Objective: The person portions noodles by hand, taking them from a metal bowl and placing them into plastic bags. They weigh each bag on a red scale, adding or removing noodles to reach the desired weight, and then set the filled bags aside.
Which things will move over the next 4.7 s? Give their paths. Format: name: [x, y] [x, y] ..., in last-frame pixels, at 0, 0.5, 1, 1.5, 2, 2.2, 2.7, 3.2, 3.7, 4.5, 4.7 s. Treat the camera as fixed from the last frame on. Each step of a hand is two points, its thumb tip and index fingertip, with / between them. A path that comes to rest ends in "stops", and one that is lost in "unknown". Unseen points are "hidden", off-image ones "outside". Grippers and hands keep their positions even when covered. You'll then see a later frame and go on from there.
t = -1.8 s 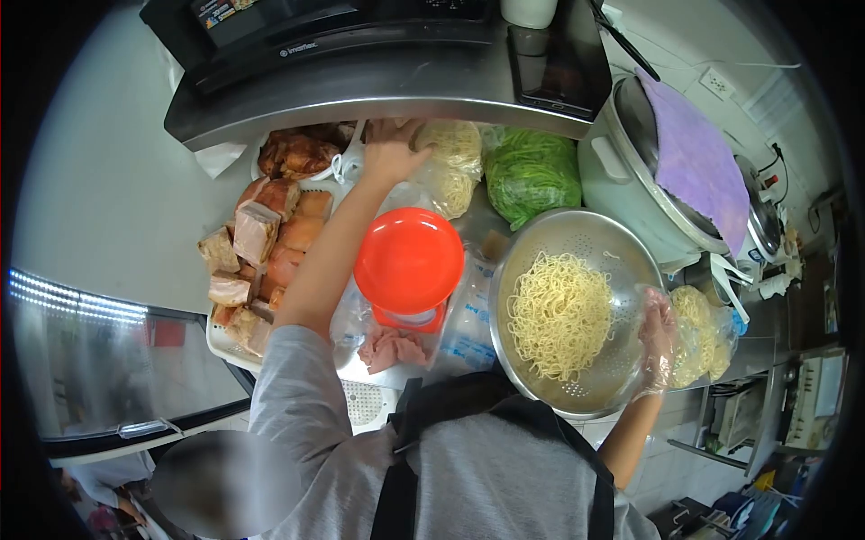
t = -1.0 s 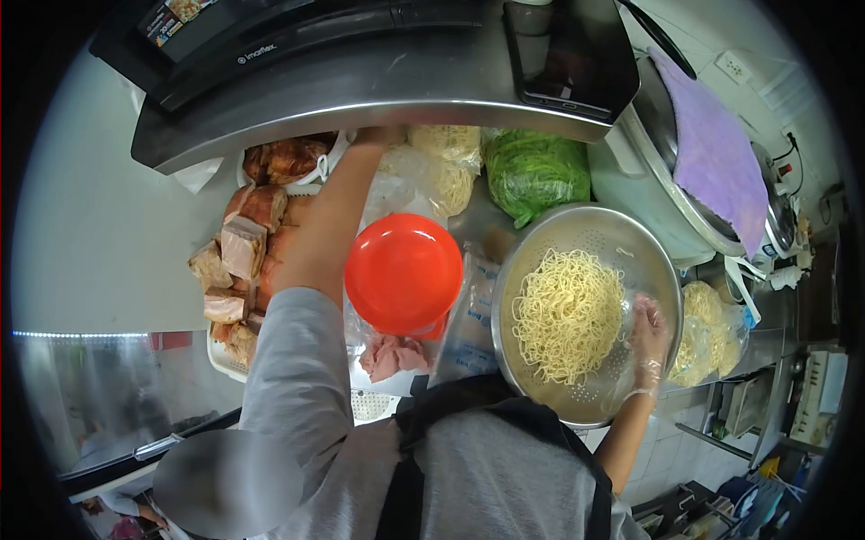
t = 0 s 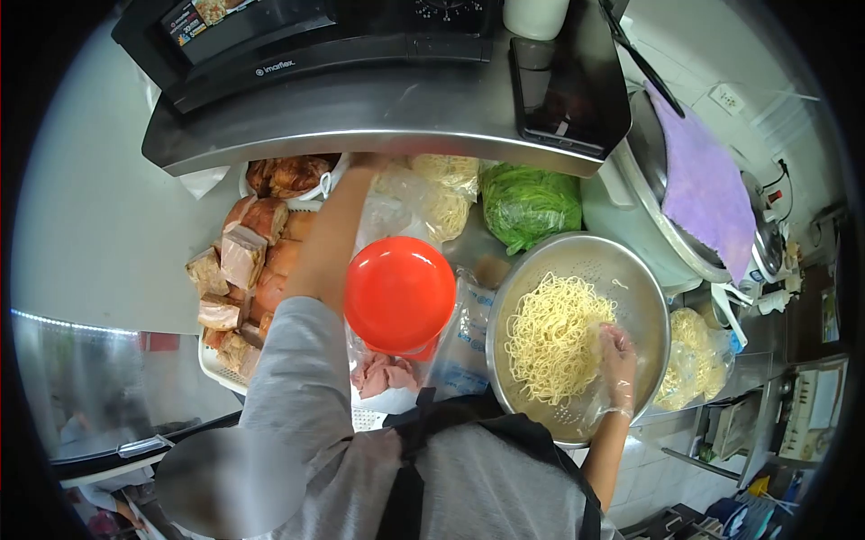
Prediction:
filled bag of noodles: hidden hidden hidden hidden [671, 390] [671, 390] [661, 391] [648, 409] [641, 410] stops
filled bag of noodles: hidden hidden hidden hidden hidden hidden [682, 395] [682, 395] [675, 384] [657, 345] [664, 357]
left hand: [397, 123]/[387, 108] [397, 181]/[414, 144] [417, 164]/[422, 156] [350, 132]/[352, 122] [433, 135]/[437, 130] [427, 154]/[439, 128] [633, 432]/[653, 408] [673, 379]/[683, 370] [710, 354]/[726, 340] [698, 433]/[705, 424] [627, 468]/[629, 456]
right hand: [604, 332]/[602, 326] [604, 331]/[601, 326] [603, 332]/[601, 324] [595, 335]/[594, 327] [612, 346]/[621, 326] [699, 380]/[690, 364] [675, 394]/[677, 387] [672, 399]/[663, 395] [670, 383]/[657, 378] [653, 363]/[651, 354] [660, 366]/[664, 354]

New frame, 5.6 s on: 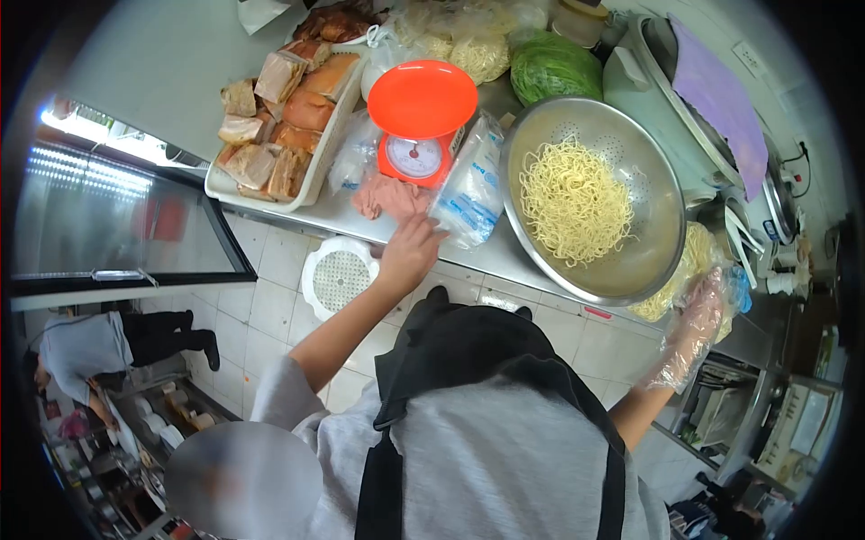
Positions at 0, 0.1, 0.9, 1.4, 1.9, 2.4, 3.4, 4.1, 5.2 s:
clear plastic bag: hidden hidden [458, 198] [433, 214] [381, 187] [371, 221] [509, 151] [669, 116] [548, 69]
handful of yellow noodles: hidden hidden hidden hidden hidden hidden hidden [634, 207] [700, 170]
left hand: [435, 247]/[446, 229] [435, 242]/[451, 222] [327, 202]/[328, 192] [389, 217]/[395, 203] [399, 226]/[408, 220] [392, 214]/[399, 221] [551, 199]/[522, 203] [603, 160]/[659, 149] [515, 93]/[527, 47]
right hand: [713, 275]/[707, 267] [701, 270]/[692, 261] [434, 262]/[435, 264] [434, 282]/[439, 282] [438, 275]/[438, 260] [447, 272]/[452, 251] [594, 199]/[612, 180] [667, 167]/[674, 137] [711, 160]/[716, 133]

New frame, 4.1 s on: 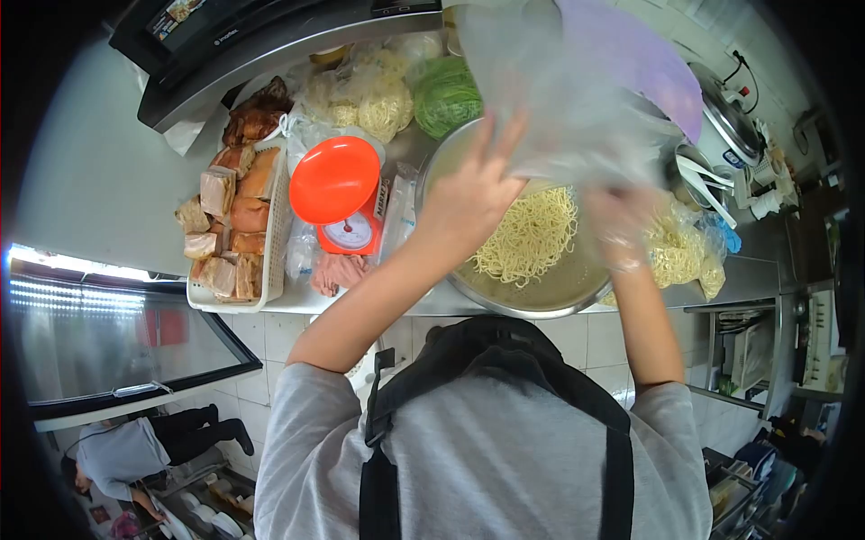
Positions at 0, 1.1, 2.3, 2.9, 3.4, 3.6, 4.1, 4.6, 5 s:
clear plastic bag: [561, 101] [422, 112] [506, 147] [550, 176] [532, 193] [524, 193] [517, 190] [520, 209] [533, 198]
handful of yellow noodles: [534, 223] [584, 158] [588, 213] [548, 172] [526, 196] [518, 205] [513, 199] [520, 216] [530, 206]
left hand: [488, 188]/[541, 151] [384, 161]/[379, 111] [489, 198]/[529, 171] [510, 238]/[546, 188] [524, 207]/[516, 145] [486, 186]/[488, 128] [485, 206]/[494, 145] [466, 200]/[511, 167] [483, 204]/[527, 160]
right hand: [564, 162]/[562, 127] [598, 138]/[605, 99] [619, 187]/[593, 168] [535, 196]/[535, 191] [535, 235]/[553, 202] [580, 199]/[584, 186] [540, 177]/[543, 150] [567, 167]/[574, 170] [584, 176]/[582, 178]

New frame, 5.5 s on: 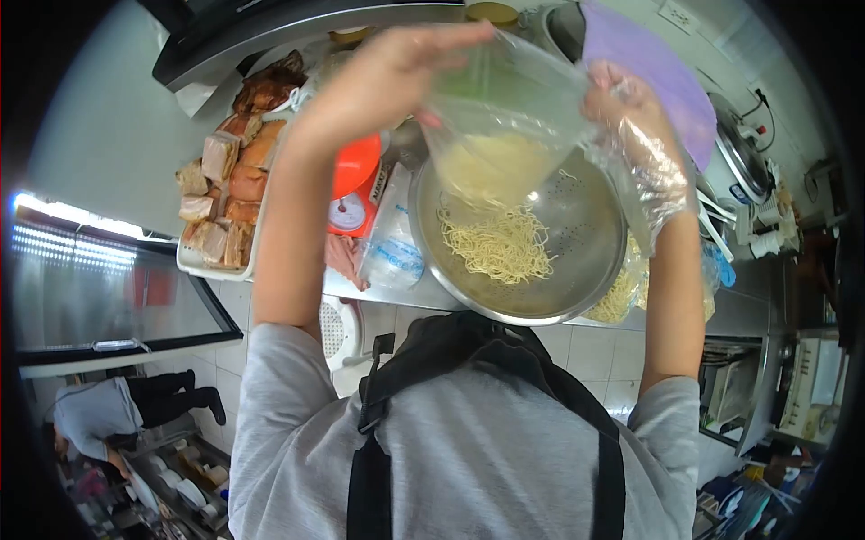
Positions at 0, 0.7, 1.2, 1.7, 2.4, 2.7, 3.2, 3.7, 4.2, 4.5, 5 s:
clear plastic bag: [500, 121] [307, 128] [300, 132] [282, 146] [271, 159] [278, 142] [307, 104] [336, 63] [333, 65] [347, 79] [336, 81]
handful of yellow noodles: [492, 169] [312, 159] [304, 162] [292, 173] [282, 178] [294, 161] [321, 122] [338, 65] [333, 67] [351, 83] [336, 83]
handful of yellow noodles: [497, 243] [497, 243] [497, 243] [497, 243] [497, 243] [484, 232] [497, 235] [533, 242] [503, 217] [496, 219] [495, 229]
left hand: [416, 89]/[486, 30] [249, 120]/[276, 65] [257, 116]/[268, 77] [242, 121]/[236, 93] [255, 214]/[208, 174] [302, 190]/[264, 142] [282, 82]/[296, 93] [308, 36]/[312, 35] [324, 43]/[322, 50] [339, 72]/[326, 67] [270, 233]/[274, 229]
right hand: [586, 95]/[589, 97] [354, 80]/[353, 50] [488, 243]/[489, 193] [513, 205]/[531, 188] [560, 233]/[565, 157] [473, 245]/[490, 192] [505, 219]/[513, 199] [548, 225]/[560, 210] [519, 235]/[535, 186] [521, 273]/[527, 211] [502, 254]/[500, 202]

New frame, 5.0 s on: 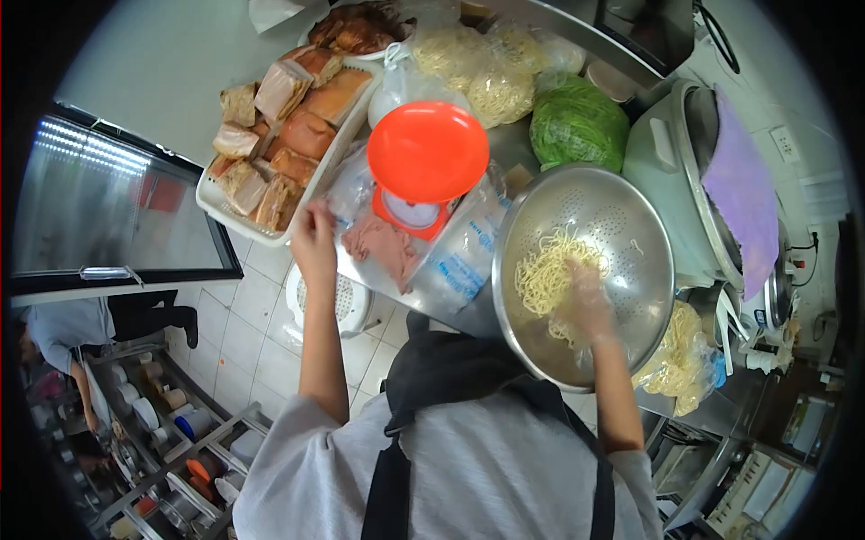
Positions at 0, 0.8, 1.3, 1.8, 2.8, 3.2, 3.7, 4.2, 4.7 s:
handful of yellow noodles: [557, 281] [548, 298] [569, 288] [563, 287] [517, 104] [442, 142] [423, 154] [432, 151] [438, 151]
left hand: [323, 208]/[328, 202] [387, 267]/[379, 257] [383, 286]/[382, 263] [387, 283]/[385, 262] [382, 286]/[379, 265] [380, 286]/[378, 265] [380, 285]/[380, 264] [380, 286]/[380, 265] [377, 285]/[371, 265]
right hand: [555, 308]/[572, 257] [565, 330]/[609, 266] [532, 280]/[543, 260] [554, 303]/[560, 266] [492, 64]/[496, 40] [411, 147]/[422, 103] [416, 181]/[383, 123] [435, 182]/[425, 101] [554, 206]/[571, 174]

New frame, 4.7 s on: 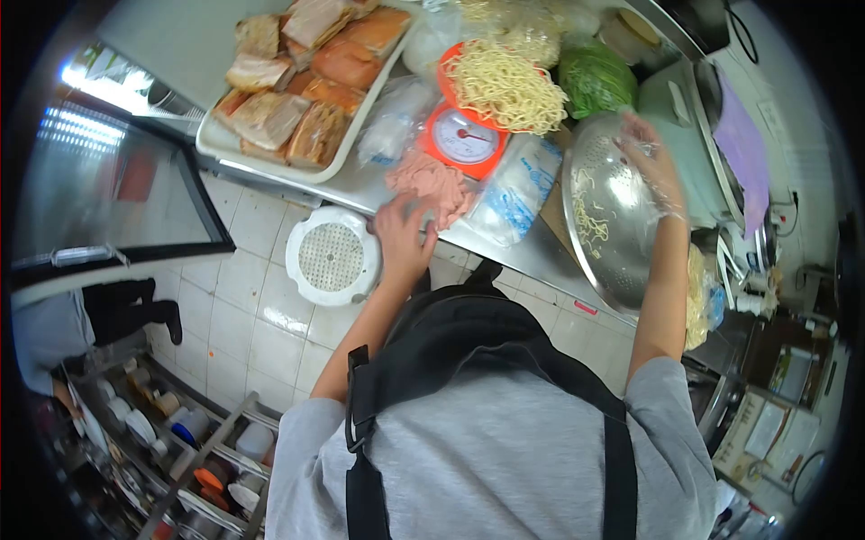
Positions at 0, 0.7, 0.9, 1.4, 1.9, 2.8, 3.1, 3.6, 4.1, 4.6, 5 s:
small clump of noodle strands: [591, 220] [595, 242] [591, 241] [644, 180] hidden hidden hidden hidden hidden hidden hidden
clear plastic bag: hidden hidden hidden hidden hidden [401, 121] [401, 121] [401, 121] [401, 121] [395, 135] [391, 161]
left hand: [433, 224]/[428, 201] [582, 239]/[572, 204] [583, 237]/[572, 203] [502, 223]/[503, 196] [435, 202]/[432, 187] [534, 220]/[528, 212] [634, 226]/[635, 219] [445, 188]/[441, 178] [385, 161]/[390, 142] [398, 163]/[383, 168] [355, 186]/[360, 182]
right hand: [616, 143]/[621, 118] [598, 235]/[601, 227] [573, 247]/[569, 242] [646, 174]/[636, 160] [545, 66]/[536, 45] [700, 250]/[700, 244] [701, 250]/[707, 234] [674, 248]/[696, 224] [640, 236]/[663, 196] [451, 278]/[442, 242] [375, 214]/[365, 203]

